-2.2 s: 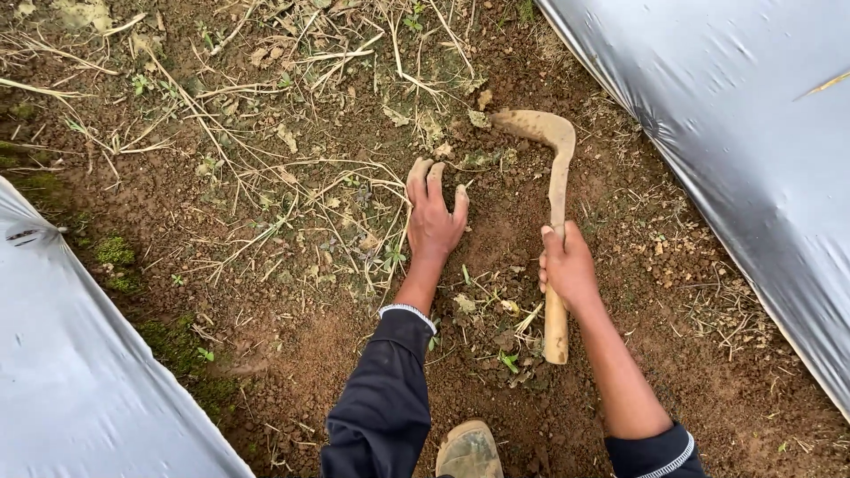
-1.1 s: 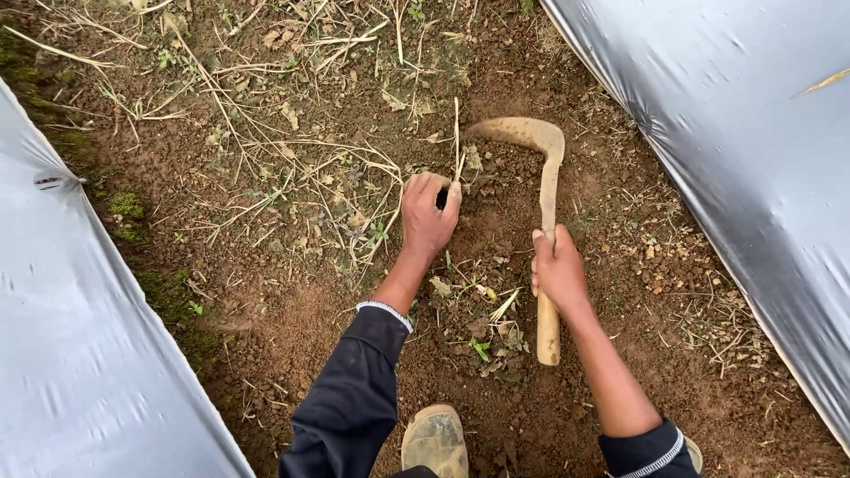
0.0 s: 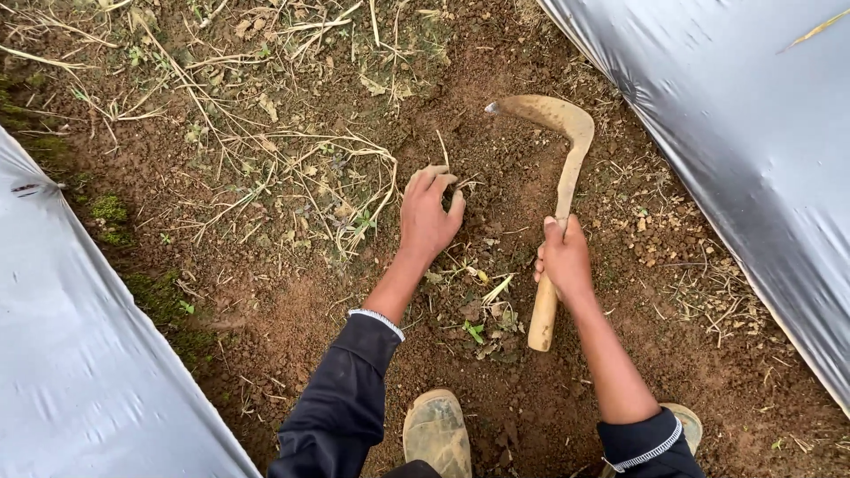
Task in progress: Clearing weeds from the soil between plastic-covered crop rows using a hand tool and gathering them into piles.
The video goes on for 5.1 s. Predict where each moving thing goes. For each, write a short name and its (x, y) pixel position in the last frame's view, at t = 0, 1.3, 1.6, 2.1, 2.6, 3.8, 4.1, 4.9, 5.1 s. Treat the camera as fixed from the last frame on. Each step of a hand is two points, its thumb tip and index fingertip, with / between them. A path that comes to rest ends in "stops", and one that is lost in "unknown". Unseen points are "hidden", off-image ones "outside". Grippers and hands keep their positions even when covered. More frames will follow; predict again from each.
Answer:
sickle with wooden handle: (566, 190) (499, 249) (551, 198) (496, 177) (491, 186) (502, 247) (531, 216) (514, 233) (474, 168)
left hand: (459, 193)/(456, 181) (395, 174)/(371, 142) (394, 199)/(375, 175) (422, 230)/(416, 242) (409, 224)/(406, 228) (474, 218)/(451, 167) (445, 220)/(405, 184) (434, 240)/(388, 195) (436, 252)/(398, 218)
right hand: (550, 226)/(545, 223) (514, 286)/(513, 286) (553, 236)/(548, 236) (503, 205)/(504, 201) (503, 212)/(500, 213) (520, 279)/(521, 268) (542, 251)/(543, 245) (533, 267)/(536, 268) (506, 205)/(524, 212)

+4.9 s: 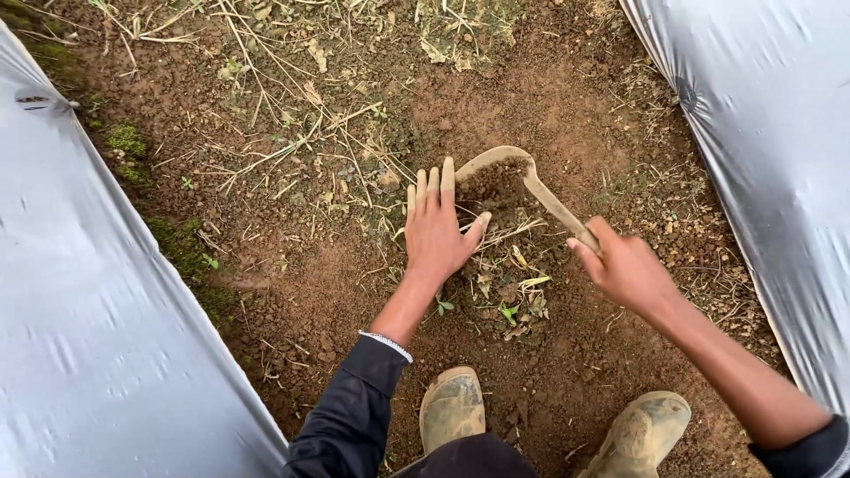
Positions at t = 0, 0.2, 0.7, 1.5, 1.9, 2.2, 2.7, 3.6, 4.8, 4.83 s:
sickle with wooden handle: (564, 216) (551, 147) (537, 51) (501, 122) (495, 137) (489, 142) (493, 154) (504, 179) (482, 169) (485, 169)
pile of weeds and dry stems: (507, 272) (507, 272) (500, 258) (500, 269) (498, 270) (498, 270) (498, 270) (498, 270) (491, 265) (490, 265)
left hand: (490, 214)/(447, 163) (487, 227)/(449, 189) (513, 264)/(477, 218) (512, 246)/(469, 230) (494, 245)/(455, 242) (490, 244)/(453, 241) (489, 245)/(450, 241) (492, 246)/(449, 243) (475, 231)/(453, 224) (475, 232)/(453, 225)
right hand: (582, 251)/(581, 253) (579, 187)/(594, 195) (555, 88)/(551, 92) (517, 153)/(512, 156) (512, 164)/(508, 170) (510, 170)/(502, 171) (510, 178)/(504, 179) (532, 194)/(533, 199) (508, 184)/(509, 189) (509, 182)/(510, 187)

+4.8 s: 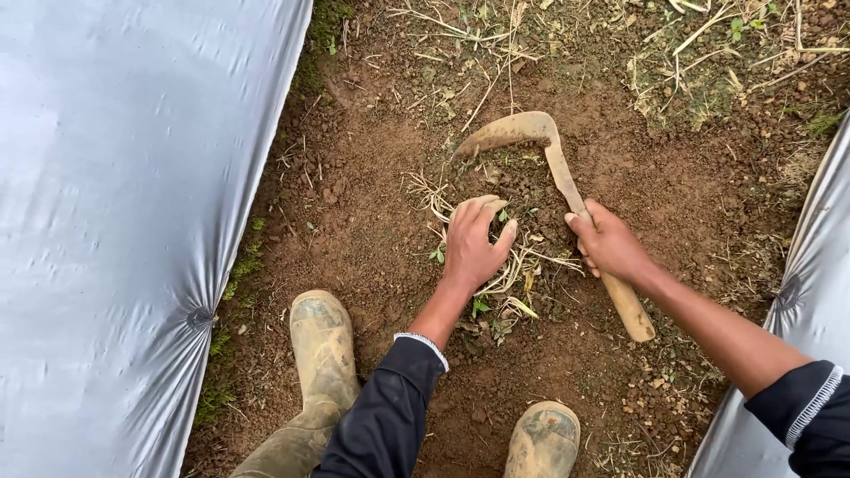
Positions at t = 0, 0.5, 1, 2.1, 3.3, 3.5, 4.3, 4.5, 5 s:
sickle with wooden handle: (570, 193) (563, 218) (667, 187) (574, 163) (587, 136) (592, 185) (590, 198) (610, 196) (658, 189)
pile of weeds and dry stems: (497, 263) (500, 262) (505, 258) (499, 260) (500, 256) (505, 255) (500, 254) (497, 254) (508, 201)
left hand: (514, 226)/(505, 207) (486, 202)/(464, 164) (535, 233)/(522, 201) (510, 314)/(503, 247) (508, 245)/(487, 201) (498, 229)/(474, 188) (523, 343)/(495, 269) (515, 345)/(500, 278) (511, 250)/(523, 181)
right hand: (576, 220)/(572, 225) (584, 251)/(580, 254) (653, 219)/(650, 218) (580, 198)/(582, 205) (581, 168)/(582, 175) (603, 218)/(601, 221) (607, 227)/(605, 234) (619, 230)/(631, 242) (646, 216)/(644, 219)

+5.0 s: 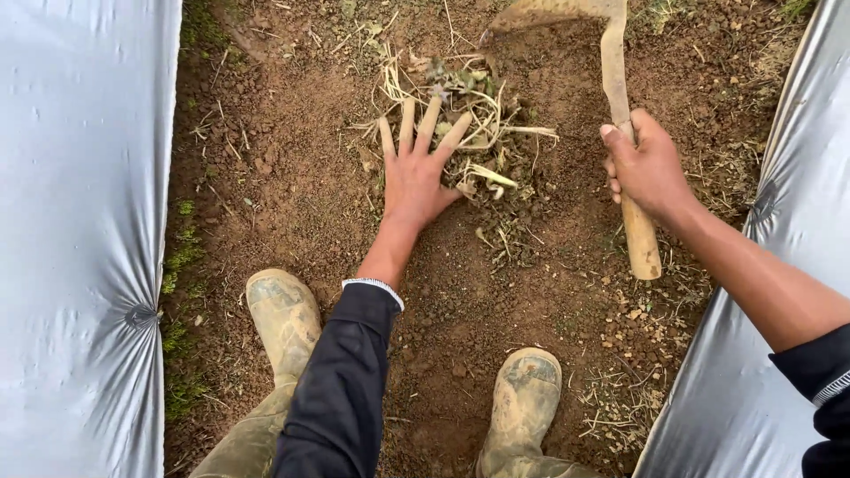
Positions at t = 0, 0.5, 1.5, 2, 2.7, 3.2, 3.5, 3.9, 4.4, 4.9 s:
sickle with wooden handle: (618, 100) (628, 99) (628, 5) outside outside outside outside outside outside outside
pile of weeds and dry stems: (458, 139) (458, 129) (472, 113) (478, 96) stops
left hand: (469, 194)/(468, 112) (526, 235)/(550, 197) (448, 95)/(404, 51) (445, 22)/outside (429, 26)/(423, 3) (437, 34)/(425, 1) (439, 36)/outside (438, 43)/(419, 0) (430, 34)/outside (421, 27)/(417, 2)
right hand: (606, 133)/(605, 137) (613, 125)/(613, 127) (610, 51)/(608, 51) outside outside outside outside outside (523, 29)/(521, 41) outside

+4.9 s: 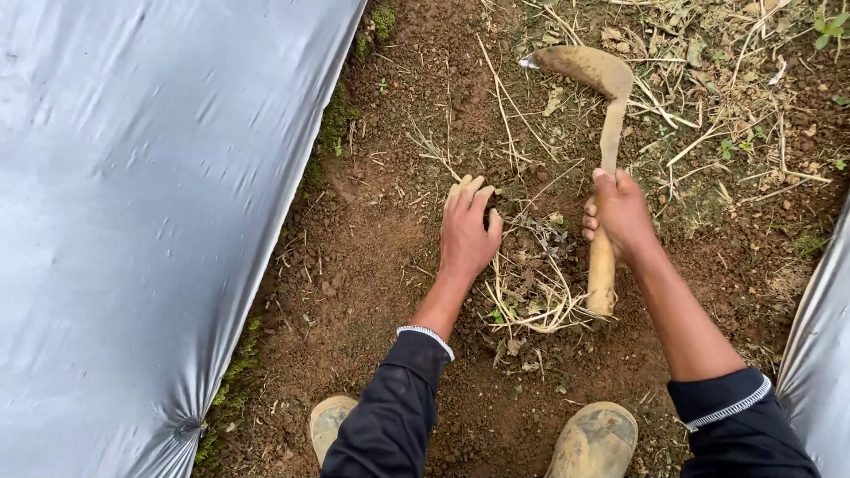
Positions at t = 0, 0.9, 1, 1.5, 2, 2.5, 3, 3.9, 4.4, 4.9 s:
sickle with wooden handle: (610, 149) (610, 185) (599, 184) (598, 213) (582, 204) (583, 228) (622, 147) (571, 152) (590, 185) (544, 145)
left hand: (493, 212)/(493, 192) (494, 220)/(493, 211) (492, 221)/(493, 213) (490, 218)/(493, 217) (475, 209)/(476, 198) (501, 177)/(494, 158) (462, 171)/(460, 179) (442, 206)/(432, 180) (472, 211)/(462, 184) (434, 211)/(421, 186)
right hand: (600, 175)/(592, 178) (610, 213)/(605, 213) (594, 212)/(589, 210) (599, 242)/(594, 240) (586, 229)/(581, 232) (599, 260)/(591, 258) (607, 179)/(599, 178) (562, 186)/(558, 188) (584, 217)/(582, 226) (540, 171)/(538, 173)

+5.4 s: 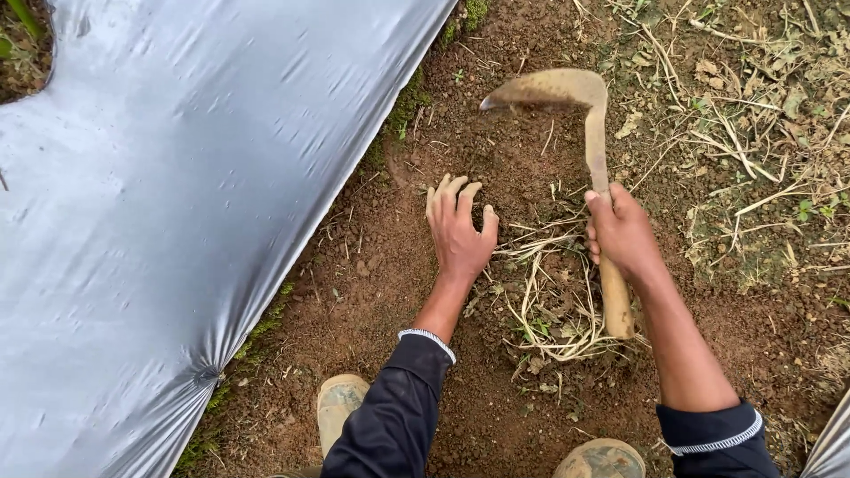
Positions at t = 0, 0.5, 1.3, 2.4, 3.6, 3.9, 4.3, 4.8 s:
sickle with wooden handle: (598, 170) (577, 155) (560, 166) (554, 144) (720, 217) (672, 286) outside outside
pile of weeds and dry stems: (560, 300) (560, 300) (560, 300) (560, 300) (569, 314) (563, 310) (582, 320) (618, 334)
left hand: (485, 210)/(481, 189) (457, 203)/(452, 184) (427, 170)/(412, 129) (465, 172)/(464, 178) (576, 257)/(578, 229) (562, 222)/(555, 195) (645, 293)/(657, 279) (751, 263)/(741, 233)
right hand: (593, 198)/(588, 199) (574, 182)/(569, 182) (556, 197)/(553, 189) (549, 175)/(546, 173) (699, 250)/(690, 251) (682, 320)/(675, 317) outside outside

